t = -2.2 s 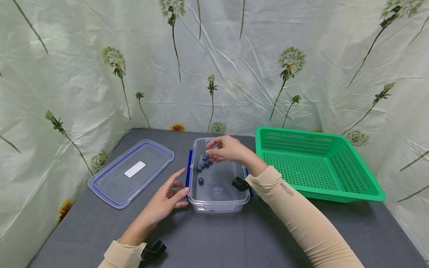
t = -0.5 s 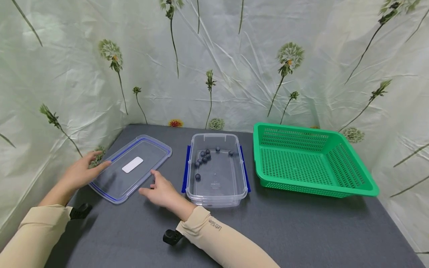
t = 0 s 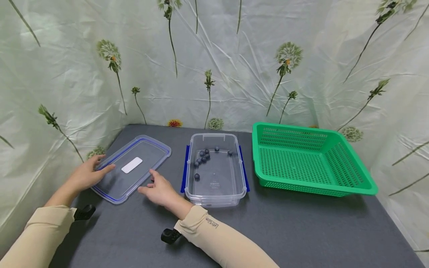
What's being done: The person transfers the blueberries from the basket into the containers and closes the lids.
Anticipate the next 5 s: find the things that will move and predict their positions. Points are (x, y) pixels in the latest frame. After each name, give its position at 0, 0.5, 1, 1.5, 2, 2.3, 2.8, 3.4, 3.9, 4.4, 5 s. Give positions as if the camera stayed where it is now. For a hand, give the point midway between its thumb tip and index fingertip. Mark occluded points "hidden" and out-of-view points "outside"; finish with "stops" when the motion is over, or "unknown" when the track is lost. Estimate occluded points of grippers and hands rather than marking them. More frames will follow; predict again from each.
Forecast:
clear plastic lid with blue seal: (131, 168) (134, 170) (135, 177) (132, 182) (126, 173) (131, 166) (153, 157) (197, 153) (220, 156) (222, 153) (227, 139)
left hand: (104, 160) (105, 166) (105, 174) (104, 180) (95, 173) (97, 166) (119, 159) (161, 154) (182, 150) (186, 148) (184, 137)
right hand: (140, 179) (144, 179) (152, 182) (153, 183) (151, 172) (157, 166) (183, 156) (229, 146) (252, 147) (251, 146) (251, 135)

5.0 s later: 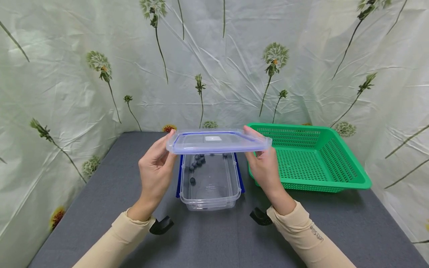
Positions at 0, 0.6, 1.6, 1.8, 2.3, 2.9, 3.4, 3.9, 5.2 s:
clear plastic lid with blue seal: (216, 141) (210, 125) (210, 148) (209, 152) (208, 161) (209, 165) (209, 163) (204, 166) (203, 167)
left hand: (173, 141) (174, 138) (178, 149) (180, 152) (182, 161) (184, 165) (184, 166) (179, 166) (179, 167)
right hand: (241, 135) (243, 129) (234, 141) (232, 144) (230, 152) (230, 156) (228, 155) (224, 158) (224, 160)

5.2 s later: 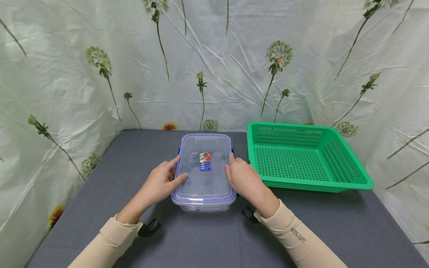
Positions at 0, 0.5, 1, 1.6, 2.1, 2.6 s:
left hand: (180, 166) (179, 167) (172, 175) (174, 174) stops
right hand: (226, 160) (225, 162) (231, 173) (229, 172) (229, 169) (229, 168)

